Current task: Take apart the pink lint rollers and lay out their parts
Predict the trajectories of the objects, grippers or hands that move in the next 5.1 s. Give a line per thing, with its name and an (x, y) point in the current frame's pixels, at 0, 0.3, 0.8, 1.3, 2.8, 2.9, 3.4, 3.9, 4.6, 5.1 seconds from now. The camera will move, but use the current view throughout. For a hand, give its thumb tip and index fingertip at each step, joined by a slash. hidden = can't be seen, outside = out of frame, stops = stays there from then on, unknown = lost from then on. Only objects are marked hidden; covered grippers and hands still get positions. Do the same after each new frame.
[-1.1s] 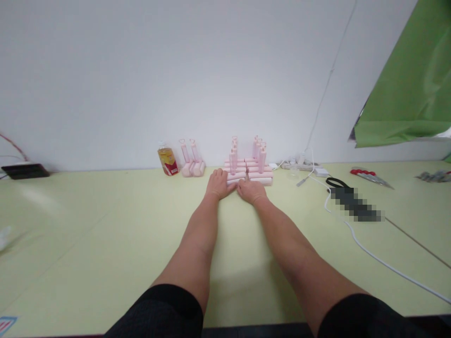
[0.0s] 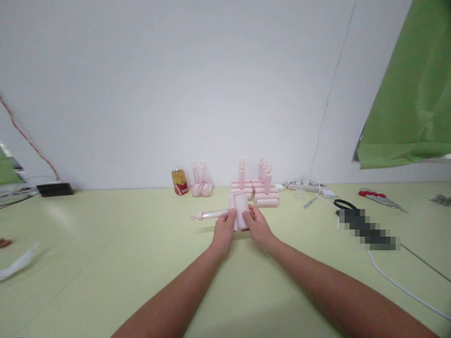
pink lint roller head frame: (233, 210) (221, 210) (216, 207) (242, 221) (259, 254) (259, 253) (249, 245) (251, 246) (252, 244) (256, 239)
clear plastic roller cover: (242, 210) (255, 211) (243, 225) hidden (244, 221) stops
white adhesive paper roll: (241, 210) (229, 210) (225, 208) (249, 224) (256, 242) (258, 241) (251, 234) (251, 236) (252, 234) (256, 230)
translucent pink handle tube: (215, 214) (202, 215) (199, 212) (221, 215) (249, 280) (252, 282) (248, 272) (253, 275) (257, 271) (266, 266)
pink hanging loop cap: (197, 217) (185, 219) (181, 215) (205, 211) (239, 315) (245, 318) (245, 306) (255, 310) (259, 306) (273, 298)
left hand: (235, 210)/(239, 215) (226, 209)/(228, 211) (222, 207)/(222, 210) (244, 221)/(243, 221) (251, 239)/(245, 236) (251, 240)/(245, 237) (245, 226)/(242, 230) (243, 226)/(236, 232) (246, 225)/(238, 231) (253, 227)/(243, 231)
right hand: (244, 212)/(242, 206) (259, 215)/(261, 206) (256, 233)/(249, 217) (262, 216)/(259, 210) (256, 236)/(255, 231) (258, 234)/(257, 231) (256, 238)/(253, 232) (256, 239)/(253, 233) (259, 233)/(256, 230) (265, 223)/(262, 226)

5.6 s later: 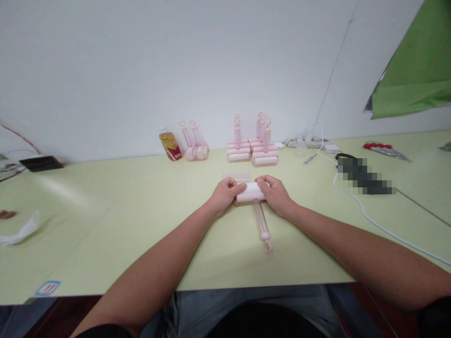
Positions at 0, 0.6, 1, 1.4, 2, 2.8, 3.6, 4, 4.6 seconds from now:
pink lint roller head frame: (250, 196) (251, 197) (250, 196) (250, 196) (251, 199) (253, 209) (254, 208) (254, 208) (258, 204)
translucent pink handle tube: (261, 218) (260, 219) (261, 218) (263, 217) (267, 217) (274, 224) (275, 221) (275, 221) (278, 218)
pink hanging loop cap: (266, 242) (267, 243) (267, 242) (271, 240) (279, 240) (294, 242) (295, 240) (294, 240) (296, 236)
left hand: (247, 185)/(237, 190) (247, 185)/(237, 189) (248, 184)/(237, 189) (248, 184)/(238, 189) (244, 186)/(240, 190) (234, 176)/(226, 179) (236, 179)/(228, 176) (238, 181)/(228, 180) (236, 178)/(229, 181)
right hand: (259, 181)/(256, 185) (259, 180)/(256, 185) (259, 180)/(255, 184) (259, 178)/(256, 182) (257, 184)/(256, 180) (254, 189)/(251, 181) (256, 189)/(252, 182) (256, 189)/(253, 182) (259, 183)/(260, 176)

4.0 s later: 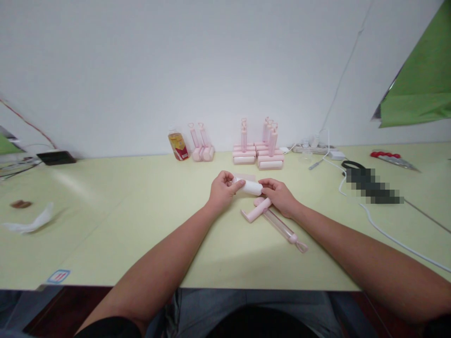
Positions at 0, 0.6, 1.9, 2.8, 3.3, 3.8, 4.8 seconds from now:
pink lint roller head frame: (259, 209) (263, 206) (266, 198) (267, 208) (267, 208) (266, 209) (272, 206)
white adhesive paper roll: (251, 188) (253, 185) (259, 182) (228, 174) (212, 170) (205, 167) (205, 170)
translucent pink handle tube: (279, 223) (282, 221) (284, 217) (290, 221) (290, 222) (289, 221) (294, 221)
pink hanging loop cap: (297, 243) (300, 239) (299, 237) (313, 237) (313, 238) (313, 238) (317, 238)
round pink roller end cap: hidden hidden (242, 192) (252, 206) (252, 206) (252, 206) (250, 202)
left hand: (244, 182)/(234, 180) (243, 179)/(235, 182) (245, 190)/(243, 177) unknown
right hand: (261, 191)/(258, 184) (264, 185)/(266, 178) (271, 180)/(273, 175) (264, 187)/(265, 179) (261, 187)/(262, 181) (261, 187)/(263, 181) (269, 186)/(268, 178)

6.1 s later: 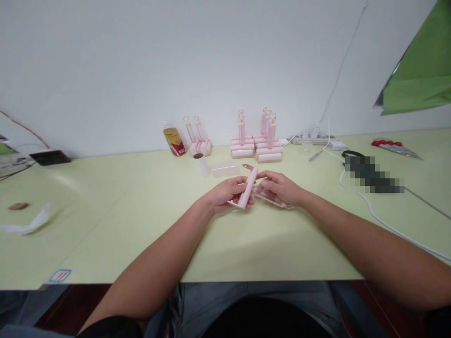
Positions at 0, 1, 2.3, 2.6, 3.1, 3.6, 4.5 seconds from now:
pink lint roller head frame: (248, 188) (228, 169) (242, 178) (239, 176) (235, 177) (226, 180) (225, 173)
translucent pink handle tube: (270, 196) (261, 178) (253, 199) stops
round pink roller end cap: (258, 193) (258, 193) hidden hidden hidden (238, 186) hidden
left hand: (252, 187)/(254, 184) (232, 171)/(237, 167) (244, 194)/(248, 189) (243, 190)/(241, 192) (237, 182)/(236, 182) (239, 197)/(238, 189) (237, 185)/(237, 182)
right hand: (260, 184)/(255, 181) (261, 186)/(258, 179) (256, 207)/(251, 202) stops

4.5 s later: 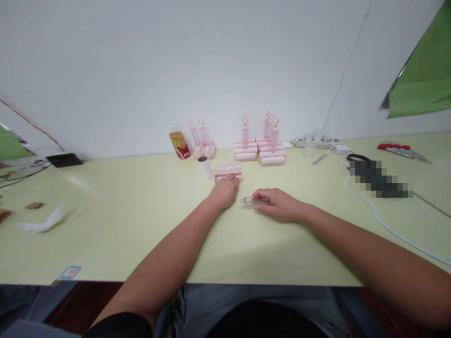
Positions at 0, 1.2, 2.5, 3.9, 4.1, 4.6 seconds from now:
translucent pink handle tube: (254, 201) (249, 188) (252, 193) (249, 202) (239, 196) (207, 179)
left hand: (241, 188)/(241, 185) (244, 188)/(244, 189) (262, 194)/(256, 197) (253, 205)/(250, 191) (234, 201)/(242, 193) (203, 184)/(204, 181)
right hand: (258, 208)/(254, 203) (261, 187)/(262, 189) (260, 187)/(264, 199) (258, 195)/(265, 203) stops

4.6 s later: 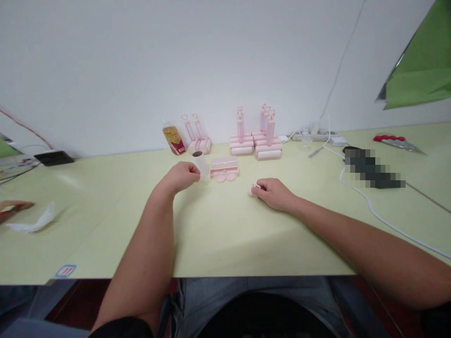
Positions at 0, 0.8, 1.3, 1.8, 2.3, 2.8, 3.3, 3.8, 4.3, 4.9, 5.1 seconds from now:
translucent pink handle tube: (202, 175) (200, 166) (189, 163) (200, 164) (205, 164) stops
pink hanging loop cap: (253, 190) (253, 190) (253, 190) (252, 190) (253, 191) (252, 190) (251, 190) (207, 177) (203, 172) stops
left hand: (198, 180)/(198, 177) (201, 162)/(195, 156) (194, 160)/(188, 157) (202, 160)/(196, 159) (207, 166)/(201, 158) (207, 172)/(202, 167) (244, 187)/(244, 182) (210, 177)/(205, 180) (204, 172)/(201, 173) (201, 171)/(197, 167) (190, 165)/(189, 163)
right hand: (253, 189)/(262, 196) (253, 189)/(261, 197) (253, 190)/(261, 197) (253, 189)/(261, 197) (252, 190)/(261, 197) (252, 189)/(261, 196) (250, 192)/(260, 198) (252, 196)/(253, 198) (252, 197)/(253, 199) (253, 194)/(253, 197) (258, 177)/(257, 175)

